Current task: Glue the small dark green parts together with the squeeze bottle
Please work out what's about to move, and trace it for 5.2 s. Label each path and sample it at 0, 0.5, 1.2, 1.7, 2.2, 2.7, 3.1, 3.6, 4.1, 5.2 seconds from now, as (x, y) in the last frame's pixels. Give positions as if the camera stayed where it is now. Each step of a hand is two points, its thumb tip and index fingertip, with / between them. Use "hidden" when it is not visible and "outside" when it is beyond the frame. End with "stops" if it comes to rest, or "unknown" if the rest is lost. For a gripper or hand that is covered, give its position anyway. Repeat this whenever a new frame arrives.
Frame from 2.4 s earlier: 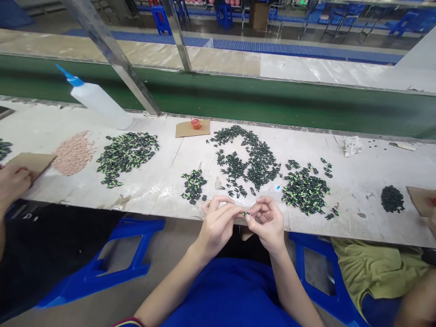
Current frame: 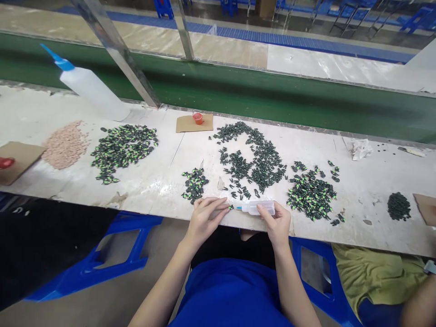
small clear glue bottle with blue tip: (258, 208) (255, 207) (254, 207) (258, 206) (284, 191) (279, 183) stops
small dark and lime green part: (231, 207) (231, 207) (231, 207) (231, 206) (231, 208) (231, 207) (231, 207) (226, 201) (236, 201) (249, 212)
small dark green piece: hidden hidden hidden hidden hidden hidden hidden (231, 191) (241, 200) (251, 212)
left hand: (226, 207)/(228, 199) (226, 207)/(228, 200) (226, 207)/(228, 201) (226, 207)/(227, 203) (227, 208)/(228, 203) (227, 208)/(229, 206) (227, 207)/(229, 207) (220, 203)/(222, 200) (232, 204)/(236, 202) (240, 208)/(247, 211)
right hand: (257, 205)/(259, 211) (254, 205)/(255, 210) (254, 204)/(256, 212) (260, 201)/(260, 209) (282, 196)/(301, 189) (280, 198)/(300, 185) (226, 189)/(220, 189) (234, 190)/(229, 190) (246, 201)/(242, 198) (249, 215)/(250, 204)

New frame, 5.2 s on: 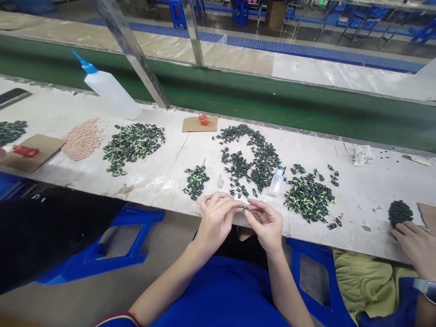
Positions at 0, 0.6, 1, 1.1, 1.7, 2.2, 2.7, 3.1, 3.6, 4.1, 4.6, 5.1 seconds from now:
small clear glue bottle with blue tip: (277, 182) (277, 182) (277, 182) (277, 182) (277, 182) (275, 180) (259, 199) (245, 196) (245, 196) (245, 197) (253, 197) (283, 194)
small dark and lime green part: (245, 208) (244, 213) (253, 217) (264, 208) hidden hidden hidden hidden hidden hidden hidden hidden
small dark green piece: (247, 208) (245, 213) (254, 217) (266, 209) hidden hidden hidden hidden hidden hidden hidden hidden
left hand: (236, 204)/(244, 207) (231, 206)/(242, 213) (243, 215)/(250, 214) (237, 209)/(242, 203) (198, 191)/(203, 192) (219, 201)/(222, 203) stops
right hand: (244, 211)/(246, 201) (242, 215)/(245, 203) (254, 219)/(251, 215) (269, 212)/(266, 209) (282, 186)/(292, 186) (272, 185)/(278, 188) (262, 197)/(260, 199) (247, 194)/(249, 199) (248, 193)/(250, 200) (247, 193)/(249, 200) (259, 195)/(259, 199) (274, 193)/(288, 188)

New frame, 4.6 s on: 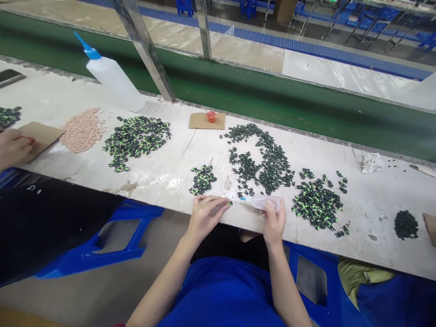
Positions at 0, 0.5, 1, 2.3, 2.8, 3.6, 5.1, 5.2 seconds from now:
small clear glue bottle with blue tip: (263, 203) (293, 200) stops
small dark and lime green part: (230, 203) (231, 204) (229, 204) (239, 197) (240, 197) (243, 205) (253, 219) (253, 219)
small dark green piece: hidden hidden hidden (255, 195) (250, 197) (247, 204) (255, 220) (255, 221)
left hand: (227, 204)/(229, 203) (228, 205)/(229, 203) (227, 205)/(228, 200) (235, 201)/(238, 196) (236, 201)/(238, 196) (242, 206)/(244, 204) (244, 216)/(254, 217) (244, 216)/(254, 217)
right hand: (269, 201)/(268, 204) (283, 199)/(297, 194) (273, 209)/(274, 203) (259, 197)/(254, 195) (253, 198)/(249, 197) (250, 206)/(246, 205) (253, 223)/(254, 208) (253, 223)/(255, 209)

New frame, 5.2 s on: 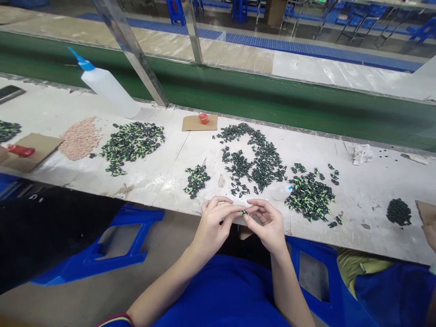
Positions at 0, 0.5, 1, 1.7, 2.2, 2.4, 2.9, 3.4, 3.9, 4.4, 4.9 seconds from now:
small clear glue bottle with blue tip: (282, 192) (282, 192) (282, 192) (279, 200) (265, 204) (261, 203) (251, 203) (251, 202) (252, 203) (280, 201) (285, 197)
small dark and lime green part: hidden hidden hidden (213, 180) (228, 202) (227, 201) (227, 200) (228, 200) (228, 200) (227, 203) (227, 205)
left hand: (235, 210)/(245, 211) (236, 212)/(248, 213) (199, 185)/(202, 180) (212, 179)/(213, 184) (223, 204)/(225, 206) (223, 203)/(225, 202) (223, 201)/(224, 200) (223, 201)/(224, 200) (223, 202)/(224, 201) (224, 206)/(224, 203) (225, 210)/(224, 206)
right hand: (243, 216)/(246, 203) (242, 217)/(246, 208) (308, 201)/(313, 197) (268, 202)/(278, 198) (267, 202)/(262, 200) (257, 203)/(258, 200) (248, 200)/(247, 204) (249, 199)/(248, 205) (250, 198)/(248, 205) (273, 205)/(286, 201) (269, 209)/(282, 202)

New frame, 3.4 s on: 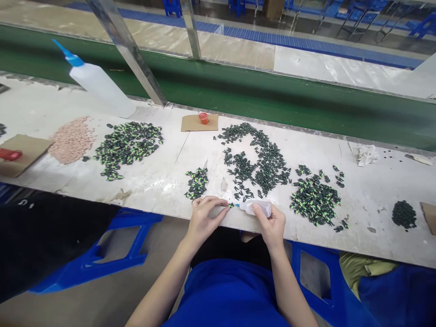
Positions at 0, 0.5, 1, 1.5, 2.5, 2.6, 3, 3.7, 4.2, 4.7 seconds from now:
small clear glue bottle with blue tip: (255, 208) (256, 208) (286, 206) (290, 201) stops
small dark and lime green part: (231, 205) (231, 205) (231, 209) (230, 210) (224, 207) (224, 207) (223, 205) (240, 202) (241, 202) (240, 210)
small dark green piece: hidden hidden hidden hidden hidden hidden (251, 196) (249, 202) (244, 203) (242, 210)
left hand: (226, 206)/(227, 206) (226, 207)/(227, 206) (228, 212)/(227, 208) (229, 216)/(227, 211) (223, 210)/(219, 206) (223, 210)/(219, 206) (221, 209)/(218, 205) (237, 204)/(240, 199) (236, 204)/(243, 199) (235, 208)/(244, 209)
right hand: (254, 204)/(252, 210) (254, 204)/(253, 210) (279, 210)/(291, 206) (276, 217)/(290, 211) (254, 204)/(250, 195) (255, 205)/(249, 199) (252, 200)/(247, 199) (254, 201)/(252, 202) (247, 208)/(240, 203) (244, 213)/(240, 212)

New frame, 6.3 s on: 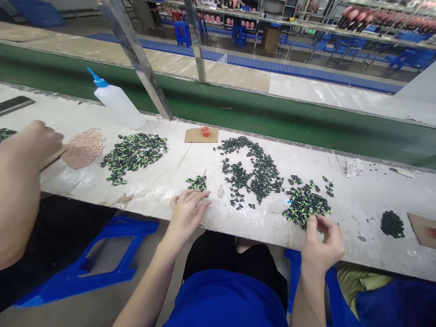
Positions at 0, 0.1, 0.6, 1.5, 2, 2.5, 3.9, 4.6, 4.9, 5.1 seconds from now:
small clear glue bottle with blue tip: (281, 204) (281, 204) (285, 203) (247, 212) (244, 212) (245, 212) (272, 204) stops
small dark and lime green part: hidden (202, 194) (210, 199) (224, 208) (224, 207) (224, 208) (223, 207) (224, 209) (224, 210) (229, 212)
left hand: (210, 201)/(213, 196) (201, 196)/(205, 194) (205, 192)/(208, 196) (221, 208)/(222, 206) (221, 208)/(222, 206) (222, 208)/(221, 206) (221, 209)/(222, 205) (221, 209)/(223, 209) (220, 209)/(222, 209) (223, 211)/(227, 209)
right hand: (311, 218)/(309, 218) (315, 211)/(313, 212) (277, 203)/(284, 203) (248, 211)/(246, 211) (247, 209)/(245, 211) (248, 208)/(245, 212) (265, 209)/(287, 208) (244, 206)/(236, 205) (238, 207)/(235, 211) (235, 207)/(234, 210)

